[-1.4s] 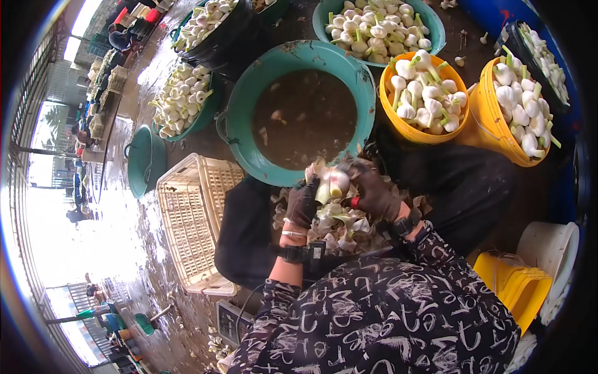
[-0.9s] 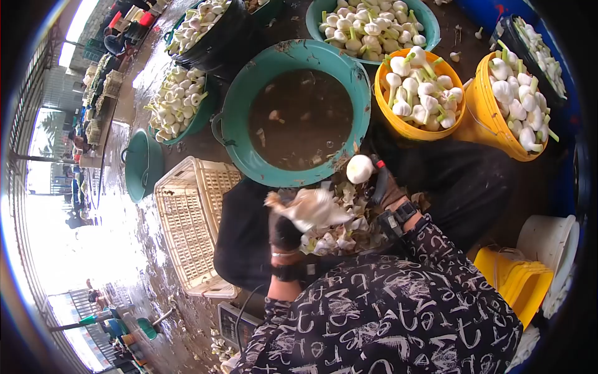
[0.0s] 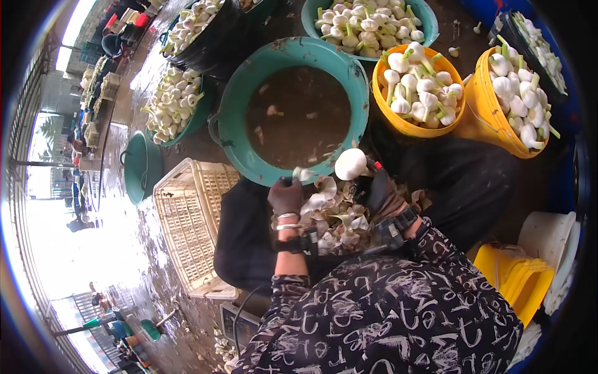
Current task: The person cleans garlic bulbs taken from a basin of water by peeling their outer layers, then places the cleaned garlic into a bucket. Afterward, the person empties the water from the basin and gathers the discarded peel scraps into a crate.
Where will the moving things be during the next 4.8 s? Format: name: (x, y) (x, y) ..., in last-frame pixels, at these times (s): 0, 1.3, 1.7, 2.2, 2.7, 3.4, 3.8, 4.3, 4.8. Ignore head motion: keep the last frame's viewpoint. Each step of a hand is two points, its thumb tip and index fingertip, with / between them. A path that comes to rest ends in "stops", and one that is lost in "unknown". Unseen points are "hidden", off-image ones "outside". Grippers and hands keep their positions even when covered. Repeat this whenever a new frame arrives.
small white garlic bulb: hidden (292, 113) (340, 156) (352, 183) (355, 191) (343, 183) (346, 173) (346, 175) (344, 184)
small knife with red handle: (377, 165) (392, 61) (352, 154) (371, 180) (369, 202) (368, 175) (372, 172) (366, 183) (375, 182)
left hand: (302, 179)/(300, 183) (296, 113)/(291, 110) (346, 162)/(341, 152) (364, 191)/(350, 167) (347, 194)/(348, 193) (334, 198)/(338, 196) (332, 194)/(319, 182) (332, 189)/(327, 180) (313, 195)/(308, 188)
right hand: (370, 157)/(355, 161) (379, 56)/(377, 49) (344, 148)/(346, 149) (363, 181)/(354, 181) (357, 200)/(351, 189) (359, 173)/(352, 166) (364, 169)/(356, 164) (358, 178)/(359, 174) (368, 173)/(364, 179)

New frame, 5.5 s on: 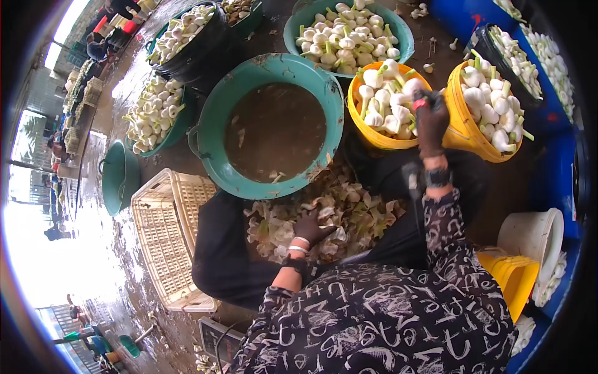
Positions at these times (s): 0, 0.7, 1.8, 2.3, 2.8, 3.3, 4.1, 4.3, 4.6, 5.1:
small knife with red handle: (420, 103) (328, 160) (304, 127) (277, 57) (270, 57) (261, 58) (250, 64) (248, 67) (254, 61) (249, 73)
large green plastic basin: (271, 126) (270, 127) (271, 128) (277, 135) (272, 133) (262, 136) (260, 137) (257, 140) (259, 135) (258, 144)
left hand: (334, 227)/(316, 204) (255, 189)/(255, 191) (245, 185)/(228, 192) (194, 135)/(190, 142) (191, 145)/(194, 147) (183, 182)/(192, 183) (182, 178)/(190, 181) (182, 190)/(192, 191) (183, 180)/(192, 182) (184, 191)/(195, 194)
right hand: (415, 94)/(416, 93) (322, 158)/(323, 164) (301, 116)/(316, 98) (274, 53)/(277, 45) (271, 55)/(273, 53) (255, 55)/(259, 46) (247, 63)/(251, 53) (245, 64)/(245, 48) (252, 60)/(253, 48) (244, 66)/(244, 58)

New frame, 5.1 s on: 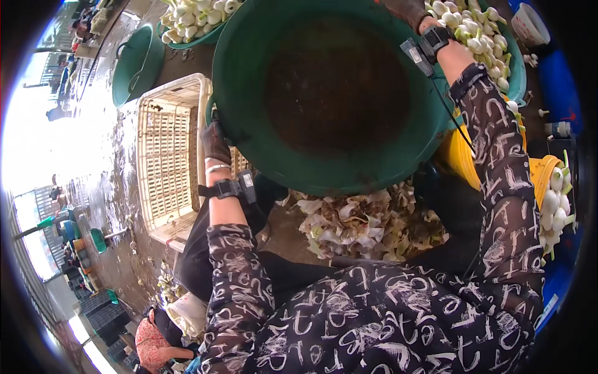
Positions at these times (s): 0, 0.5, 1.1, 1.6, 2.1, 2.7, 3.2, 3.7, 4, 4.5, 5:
small knife with red handle: (391, 9) (403, 38) (520, 171) hidden (577, 197) (559, 223) hidden (305, 112) (372, 208) hidden (471, 248)
large green plastic basin: (332, 89) (321, 99) (332, 89) (323, 40) (320, 86) (336, 98) (229, 73) (66, 74) (116, 83) stops
cream plastic crate: (176, 159) (176, 159) (176, 159) (176, 159) (176, 159) (176, 159) (176, 159) (176, 159) (176, 159) (176, 159) (189, 160)
left hand: (215, 112)/(227, 119) (231, 170)/(221, 160) (224, 170)/(204, 158) (172, 182)/(155, 175) (167, 193)/(168, 179) (199, 175)/(198, 162) (219, 196)/(211, 179) (80, 123)/(86, 110) (121, 112)/(142, 109) (91, 133)/(93, 113) (214, 229)/(205, 232)
right hand: outside (402, 25)/(406, 2) (526, 143)/(553, 130) unknown

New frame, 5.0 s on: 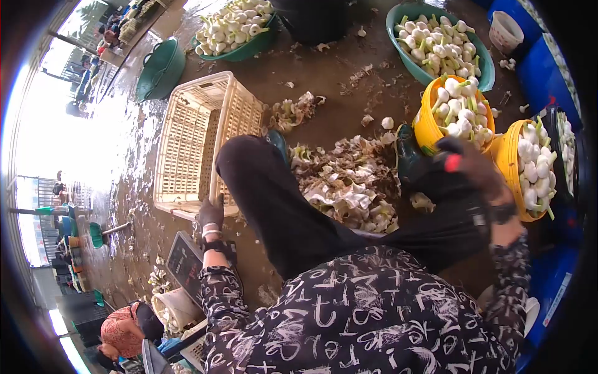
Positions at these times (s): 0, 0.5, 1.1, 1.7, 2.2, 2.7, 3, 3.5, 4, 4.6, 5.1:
small knife with red handle: (451, 163) (399, 155) (355, 179) (376, 178) hidden hidden hidden (350, 126) (286, 134) (253, 81) (285, 137)
cream plastic crate: (207, 145) (201, 118) (190, 120) stops
large bunch of garlic peels: (353, 189) (353, 189) (353, 189) (345, 200) (328, 183) (227, 107) (167, 114) (181, 121) stops
handful of garlic peels: hidden hidden hidden hidden hidden (233, 151) (233, 151) (278, 139) (264, 125) (174, 107) hidden
loose garlic peel scraps: hidden hidden hidden hidden hidden hidden hidden hidden (277, 100) (277, 100) (275, 131)
left hand: (221, 194)/(211, 202) (199, 146)/(190, 158) (166, 112)/(167, 83) (312, 198)/(306, 208) (310, 181)/(318, 181) (193, 119)/(201, 111) (131, 134)/(135, 132) (245, 175)/(240, 186) (268, 132)/(270, 132) (198, 120)/(194, 119) (281, 147)/(275, 142)
right hand: (444, 159)/(441, 148) (393, 154)/(397, 156) (354, 180)/(372, 167) (374, 175)/(377, 187) (337, 168)/(336, 171) (230, 97)/(230, 98) (190, 69)/(188, 71) (343, 126)/(362, 127) (279, 133)/(277, 129) (252, 82)/(256, 76) (285, 138)/(283, 125)

